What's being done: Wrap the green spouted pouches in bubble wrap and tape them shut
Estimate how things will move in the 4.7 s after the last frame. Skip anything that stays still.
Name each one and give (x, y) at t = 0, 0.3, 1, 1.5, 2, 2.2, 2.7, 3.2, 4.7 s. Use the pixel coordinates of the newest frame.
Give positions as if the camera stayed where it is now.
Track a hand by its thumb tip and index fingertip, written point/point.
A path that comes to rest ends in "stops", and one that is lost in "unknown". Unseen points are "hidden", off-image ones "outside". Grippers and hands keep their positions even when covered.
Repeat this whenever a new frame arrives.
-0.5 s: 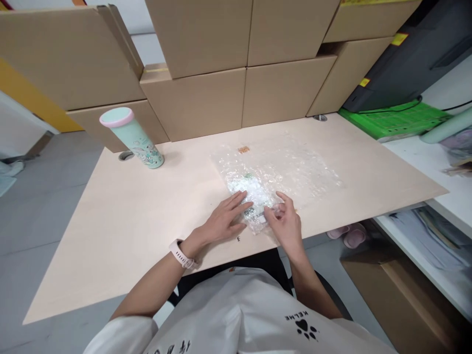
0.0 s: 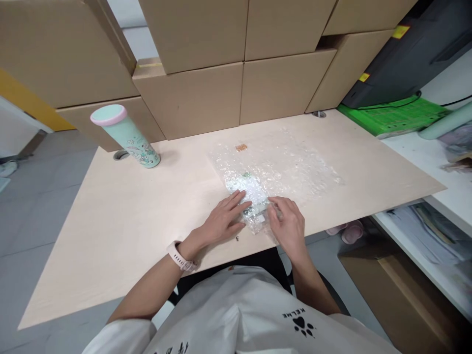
right hand: (274, 206)/(268, 200) (265, 202)/(264, 194) (262, 191)/(265, 182) (255, 185)/(254, 179) (261, 180)/(268, 179) (263, 180)/(269, 177) (259, 181)/(262, 179) (260, 184)/(257, 180) (263, 190)/(260, 192)

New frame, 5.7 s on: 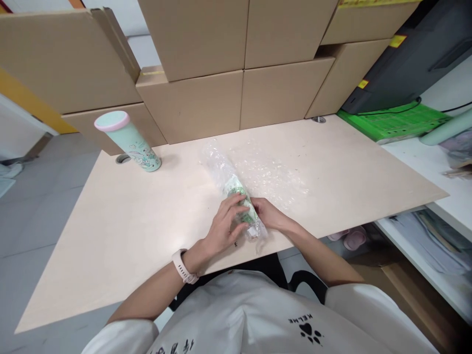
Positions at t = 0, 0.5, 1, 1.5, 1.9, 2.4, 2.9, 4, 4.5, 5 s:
green and white spouted pouch: (241, 201) (242, 201) (244, 203) (242, 204) (246, 204) (254, 199) (251, 197) (250, 196) (247, 196) (235, 199)
clear bubble wrap sheet: (250, 188) (250, 187) (249, 186) (243, 189) (243, 192) (248, 191) (246, 189) (245, 188) (242, 190) (233, 197)
left hand: (248, 223)/(252, 207) (251, 223)/(256, 200) (231, 206)/(228, 196) (238, 214)/(233, 203) (260, 245)/(261, 217) (277, 228)/(280, 207) (278, 213)/(277, 203) (270, 200)/(275, 192) (267, 200)/(266, 203) (207, 193)/(229, 167)
right hand: (242, 216)/(241, 217) (258, 193)/(251, 190) (253, 200)/(251, 194) (248, 207)/(242, 209) (250, 213)/(249, 213) (266, 208)/(258, 208) (280, 191)/(272, 190) (278, 192)/(273, 199) (266, 197)/(268, 202) (252, 204)/(246, 192)

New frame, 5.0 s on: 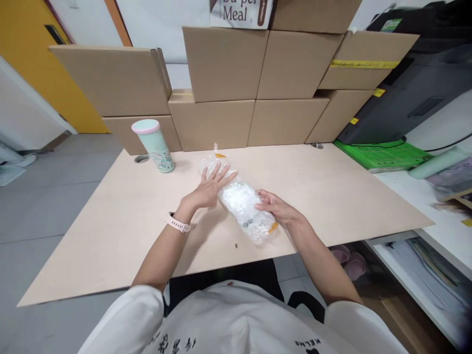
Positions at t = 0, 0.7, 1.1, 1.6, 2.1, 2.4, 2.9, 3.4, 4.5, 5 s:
green and white spouted pouch: (240, 202) (235, 188) (236, 191) (236, 193) (234, 194) (228, 196) (222, 195) (228, 195) (216, 211) (218, 214)
clear bubble wrap sheet: (239, 200) (235, 191) (236, 194) (237, 196) (235, 197) (238, 195) (232, 175) (231, 186) (261, 196) (261, 194)
left hand: (215, 195)/(238, 173) (222, 179)/(230, 177) (233, 181)/(232, 177) (243, 191)/(237, 172) (241, 202)/(237, 182) (231, 197)/(232, 182) (210, 195)/(202, 182) (218, 192)/(223, 189) (195, 188)/(192, 183) (205, 198)/(207, 199)
right hand: (255, 206)/(250, 196) (243, 187)/(245, 182) (241, 188)/(247, 173) (240, 194)/(239, 176) (240, 193)/(241, 178) unknown

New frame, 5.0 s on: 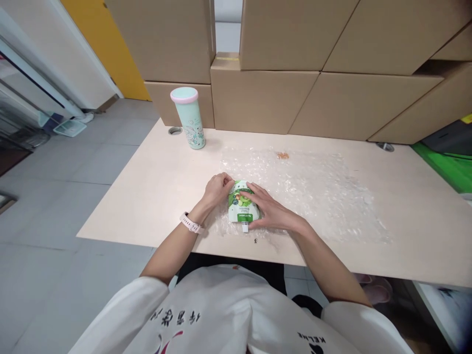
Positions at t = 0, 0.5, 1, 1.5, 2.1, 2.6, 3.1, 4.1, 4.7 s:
left hand: (231, 183)/(233, 185) (230, 181)/(230, 184) (230, 181)/(230, 185) (230, 183)/(231, 186) (220, 198)/(213, 206) (232, 200)/(228, 206) (227, 202)/(237, 194) (231, 187)/(228, 163) (228, 188)/(223, 163)
right hand: (246, 230)/(238, 193) (241, 220)/(235, 194) (239, 222)/(232, 197) (238, 224)/(231, 199) (240, 225)/(233, 201) (241, 225)/(234, 203) (241, 224)/(229, 211) (217, 234)/(229, 214) (233, 219)/(227, 215)

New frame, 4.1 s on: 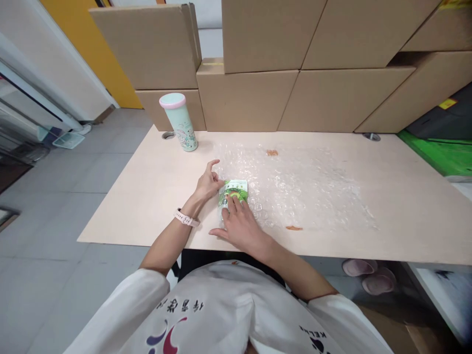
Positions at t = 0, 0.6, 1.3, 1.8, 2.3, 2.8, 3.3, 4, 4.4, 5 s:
green and white spouted pouch: (235, 197) (233, 200) (255, 200) (257, 202) (255, 199) (249, 211) (272, 212) (284, 207) (282, 208) (258, 198)
clear bubble wrap sheet: (289, 187) (276, 185) (281, 189) (283, 187) (285, 187) (283, 200) (298, 196) (299, 198) (297, 197) (265, 190)
left hand: (223, 184)/(219, 162) (219, 186)/(214, 162) (262, 171)/(259, 175) (267, 182)/(267, 171) (270, 199)/(270, 180) (248, 205)/(245, 185) (269, 241)/(274, 223) (287, 230)/(300, 223) (279, 228)/(277, 205) (251, 230)/(258, 216)
right hand: (211, 229)/(222, 210) (225, 214)/(221, 211) (271, 203)/(274, 209) (276, 205)/(274, 211) (272, 209)/(269, 210) (264, 221)/(260, 224) (273, 228)/(266, 225) (316, 242)/(311, 237) (294, 234)/(289, 223) (253, 236)/(241, 225)

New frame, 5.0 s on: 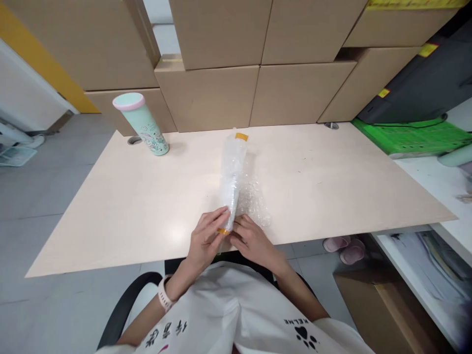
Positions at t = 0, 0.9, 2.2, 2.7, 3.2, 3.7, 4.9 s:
green and white spouted pouch: (231, 197) (240, 195) (240, 196) (239, 195) (236, 198) (236, 173) (236, 167)
clear bubble wrap sheet: (237, 188) (240, 187) (239, 189) (238, 189) (236, 195) (236, 176) (236, 171)
left hand: (226, 230)/(232, 215) (237, 224)/(244, 220) (250, 179)/(251, 168) (247, 178)/(248, 167) (234, 165)/(243, 168) (237, 171)/(237, 160) unknown
right hand: (231, 235)/(217, 227) (255, 224)/(249, 218) (248, 213)/(240, 204) (241, 199)/(249, 189) (237, 200)/(242, 189) (241, 166)/(250, 166) (245, 168)/(243, 156)

